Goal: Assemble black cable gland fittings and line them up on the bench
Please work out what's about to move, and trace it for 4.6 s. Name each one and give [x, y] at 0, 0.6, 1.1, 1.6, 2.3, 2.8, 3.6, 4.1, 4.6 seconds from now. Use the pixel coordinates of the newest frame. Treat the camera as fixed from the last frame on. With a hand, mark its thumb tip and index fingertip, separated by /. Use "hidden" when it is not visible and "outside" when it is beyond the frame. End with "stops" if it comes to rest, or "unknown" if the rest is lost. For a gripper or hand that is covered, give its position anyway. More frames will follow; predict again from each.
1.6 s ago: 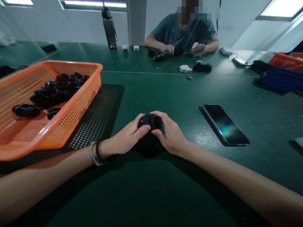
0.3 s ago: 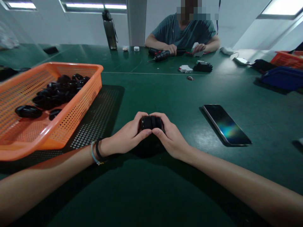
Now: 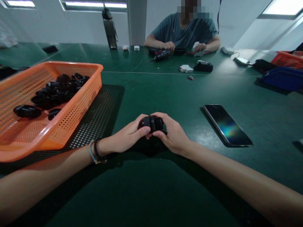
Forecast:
left hand: [152, 127]/[152, 126] [153, 126]/[152, 123] [157, 131]/[151, 121] [154, 130]/[151, 120] [154, 125]/[154, 123] [157, 128]/[154, 120] [153, 127]/[151, 120] [153, 125]/[154, 123] [156, 129]/[153, 119]
right hand: [152, 135]/[149, 118] [153, 127]/[151, 118] [153, 123]/[150, 121] [153, 122]/[149, 121] [154, 128]/[151, 117] [155, 124]/[153, 119] [153, 131]/[150, 116] [154, 128]/[150, 117] [154, 125]/[152, 119]

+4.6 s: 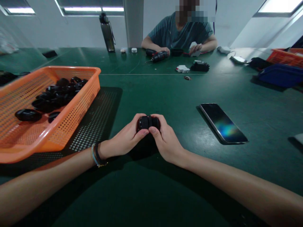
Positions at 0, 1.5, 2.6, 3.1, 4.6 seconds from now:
black assembled cable gland: [149, 123] [148, 128] [149, 131] [151, 130] [197, 92]
left hand: [150, 129]/[148, 120] [153, 136]/[150, 128] [152, 138]/[152, 127] [153, 139]/[150, 128] [148, 136]/[153, 126]
right hand: [148, 125]/[148, 120] [156, 119]/[156, 126] [157, 122]/[153, 128] [156, 120]/[154, 128] [192, 93]/[197, 91]

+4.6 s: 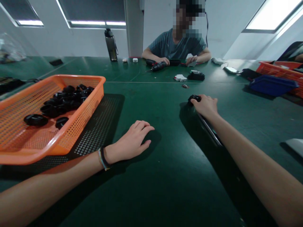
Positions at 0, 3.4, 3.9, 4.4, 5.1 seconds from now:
black threaded gland body: hidden hidden hidden [77, 85] [139, 129]
right hand: [190, 100]/[195, 99] [151, 125]/[149, 117] stops

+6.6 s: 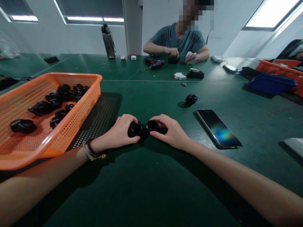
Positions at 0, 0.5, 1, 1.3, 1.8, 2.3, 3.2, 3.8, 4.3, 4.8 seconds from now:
black gland cap nut: [135, 129] [130, 123] [130, 121] [135, 119] [143, 122] [142, 124] [140, 125] stops
left hand: [138, 136]/[137, 126] [135, 128]/[136, 118] [136, 125]/[135, 110] [139, 125]/[140, 115] [148, 130]/[148, 116] [147, 130]/[148, 117] [145, 132]/[147, 119] stops
right hand: [150, 132]/[149, 124] [156, 129]/[155, 121] [156, 127]/[155, 118] [154, 129]/[153, 120] [153, 130]/[153, 120] [153, 131]/[152, 122] [152, 132]/[146, 120] stops

